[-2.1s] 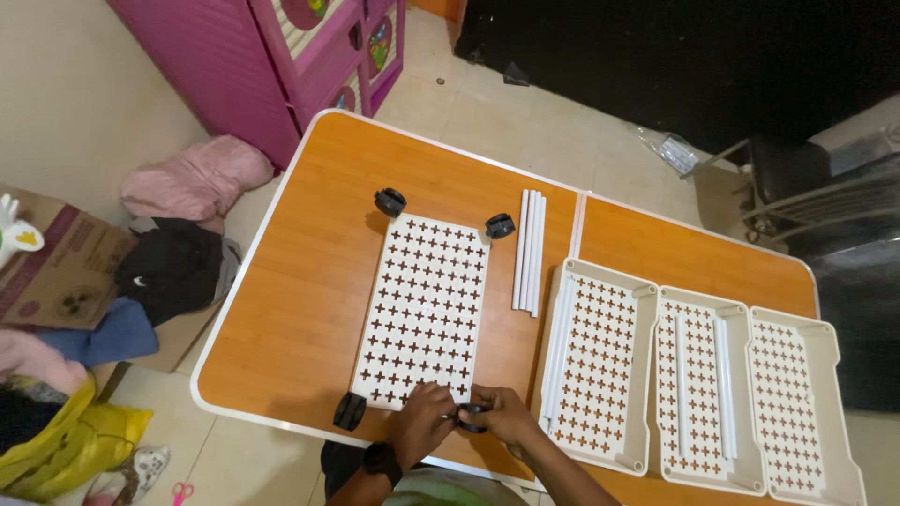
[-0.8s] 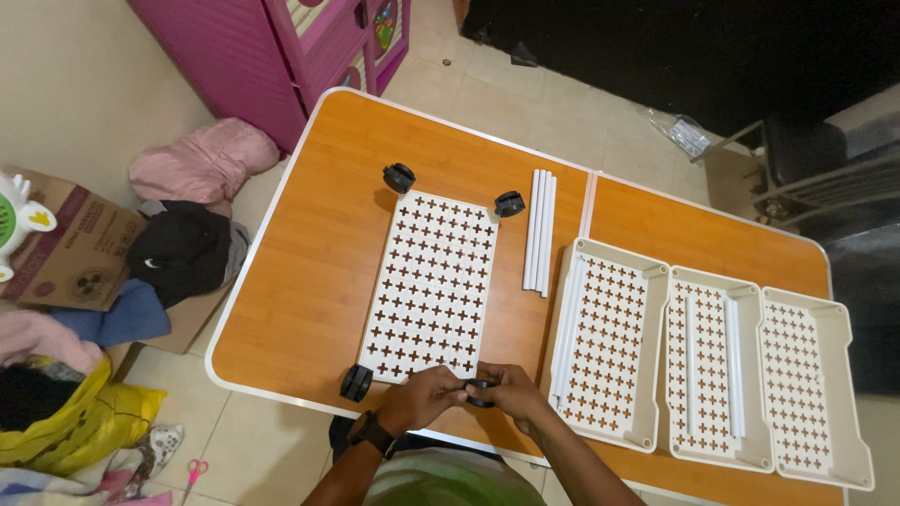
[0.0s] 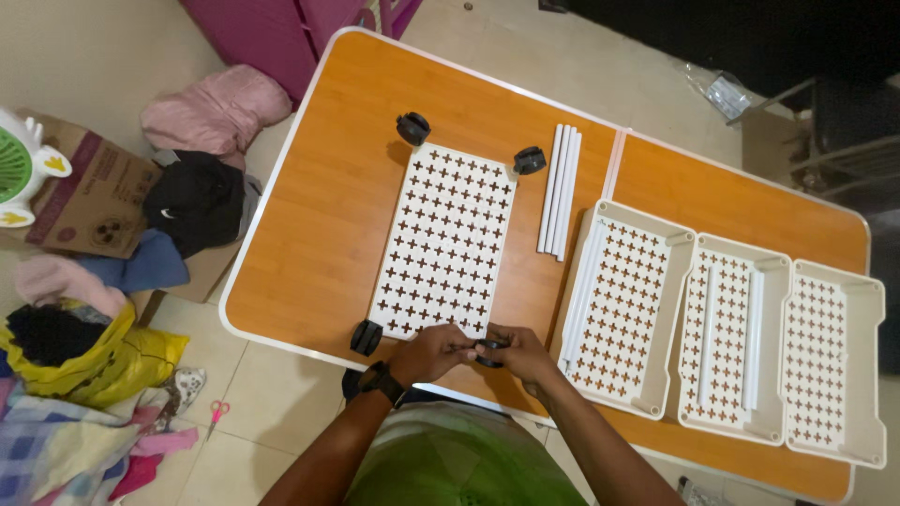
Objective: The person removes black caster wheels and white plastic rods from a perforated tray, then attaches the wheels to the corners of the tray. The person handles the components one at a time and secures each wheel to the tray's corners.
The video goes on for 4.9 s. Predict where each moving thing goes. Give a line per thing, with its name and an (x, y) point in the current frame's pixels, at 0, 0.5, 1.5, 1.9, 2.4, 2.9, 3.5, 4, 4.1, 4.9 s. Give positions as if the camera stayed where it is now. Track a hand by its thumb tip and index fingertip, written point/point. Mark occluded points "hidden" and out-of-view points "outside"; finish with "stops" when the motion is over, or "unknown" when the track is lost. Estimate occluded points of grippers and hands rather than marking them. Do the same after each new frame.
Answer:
black caster wheel: (489, 351) (489, 354) (486, 353) (490, 342) (508, 348) (505, 354) (494, 350) stops
left hand: (471, 356)/(470, 351) (471, 356)/(465, 356) (466, 366)/(470, 355) (470, 355)/(469, 345) (464, 346)/(473, 326) (457, 346)/(471, 328) (459, 346)/(473, 331) (470, 348)/(474, 347) stops
right hand: (478, 348)/(476, 338) (478, 349)/(480, 333) (480, 349)/(483, 344) (481, 347)/(478, 340) (505, 343)/(499, 333) (501, 349)/(493, 339) (487, 347)/(485, 337) (481, 347)/(481, 334) stops

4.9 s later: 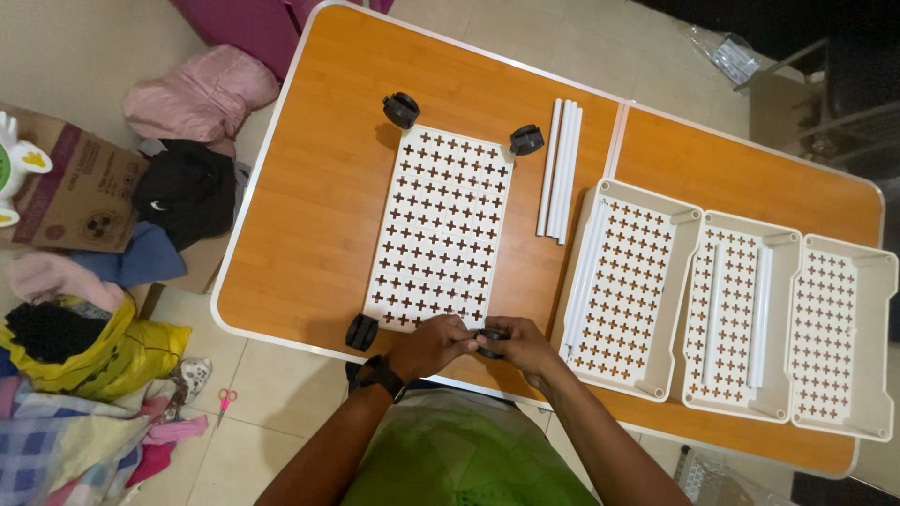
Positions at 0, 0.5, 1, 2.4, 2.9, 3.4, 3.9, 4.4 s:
left hand: (475, 345)/(477, 345) (475, 345)/(474, 345) (475, 345)/(474, 346) (472, 351)/(473, 342) (474, 353)/(477, 340) (339, 317)/(327, 293) (345, 313)/(364, 300) (345, 312)/(361, 299)
right hand: (479, 338)/(478, 329) (478, 340)/(473, 330) (479, 339)/(474, 327) (477, 364)/(481, 326) (486, 380)/(496, 310) (495, 372)/(506, 326) (470, 359)/(478, 334) (491, 355)/(490, 328)

